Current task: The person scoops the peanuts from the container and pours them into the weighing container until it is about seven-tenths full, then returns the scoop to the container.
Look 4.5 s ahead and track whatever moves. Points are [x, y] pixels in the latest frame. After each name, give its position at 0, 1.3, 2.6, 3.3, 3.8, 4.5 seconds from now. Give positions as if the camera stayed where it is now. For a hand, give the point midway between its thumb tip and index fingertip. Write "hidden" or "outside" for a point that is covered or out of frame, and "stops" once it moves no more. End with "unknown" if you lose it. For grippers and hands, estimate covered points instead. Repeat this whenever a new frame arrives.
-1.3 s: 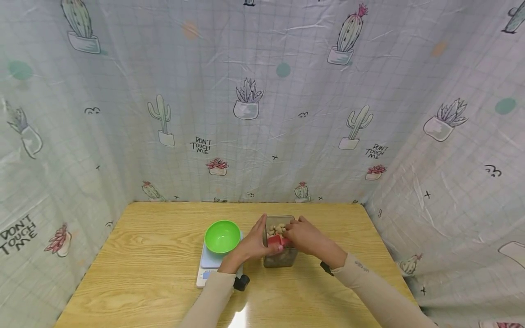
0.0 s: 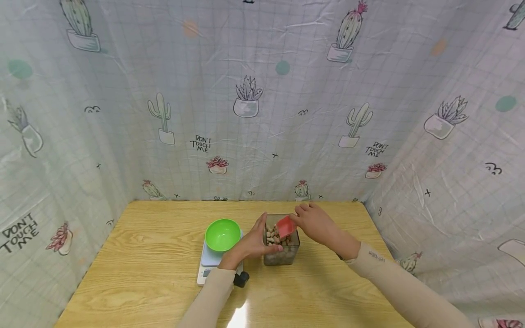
right hand: [294, 221] [289, 227] [286, 232] [285, 232] [285, 233] [291, 232]

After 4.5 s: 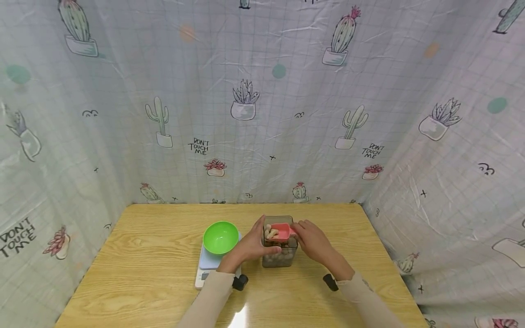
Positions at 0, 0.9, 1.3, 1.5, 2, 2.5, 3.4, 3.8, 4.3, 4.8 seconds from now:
red plastic scoop: [281, 231] [286, 225] [285, 220] [282, 218] [269, 215] [251, 218] [236, 228] [233, 229] [235, 230] [238, 227]
left hand: [271, 232] [271, 230] [266, 222] [259, 219] [233, 221] [217, 230] [215, 237] unknown
right hand: [289, 233] [297, 228] [295, 223] [291, 220] [278, 217] [260, 219] [244, 229] [239, 228] [242, 224] [249, 225]

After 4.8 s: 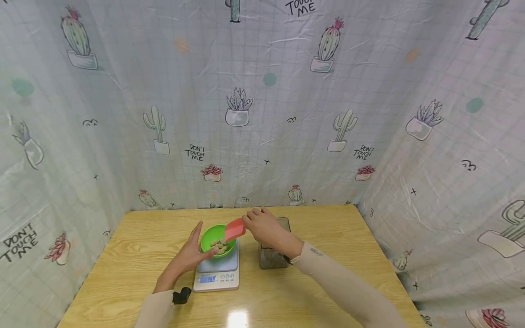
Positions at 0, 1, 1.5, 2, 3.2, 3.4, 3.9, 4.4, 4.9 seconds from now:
red plastic scoop: [235, 229] [272, 215] [278, 222] [278, 227] [275, 233] [275, 232] [274, 234] stops
left hand: [207, 236] [231, 224] [260, 228] [267, 233] stops
right hand: [245, 226] [284, 216] [288, 218] [284, 223] [280, 228] [279, 228] [279, 230] stops

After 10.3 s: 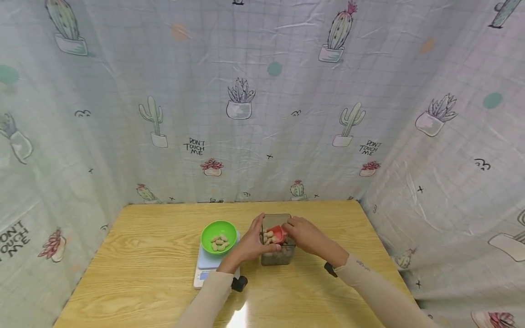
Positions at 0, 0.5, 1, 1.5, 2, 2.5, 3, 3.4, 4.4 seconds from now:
red plastic scoop: [276, 234] [276, 230] [278, 228] [281, 227] [286, 224] [286, 218] [274, 213] [258, 215] [235, 228]
left hand: [271, 229] [271, 229] [271, 230] [271, 230] [270, 229] [261, 221] [235, 219] [217, 222] [209, 235]
right hand: [284, 234] [284, 231] [287, 229] [293, 229] [297, 226] [297, 219] [285, 214] [268, 216] [244, 227]

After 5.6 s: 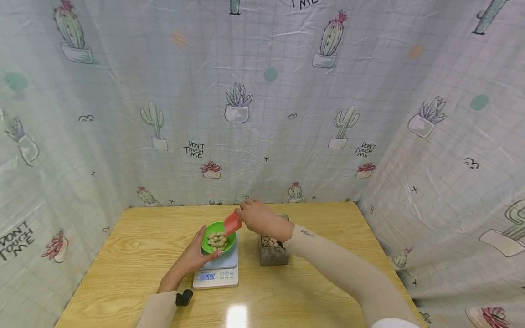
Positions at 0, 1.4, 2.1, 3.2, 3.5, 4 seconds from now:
red plastic scoop: [232, 223] [258, 211] [281, 217] [278, 229] [280, 227] [274, 231]
left hand: [210, 239] [216, 222] [250, 222] [269, 229] stops
right hand: [239, 217] [270, 212] [292, 216] [284, 223] [284, 223] [279, 228]

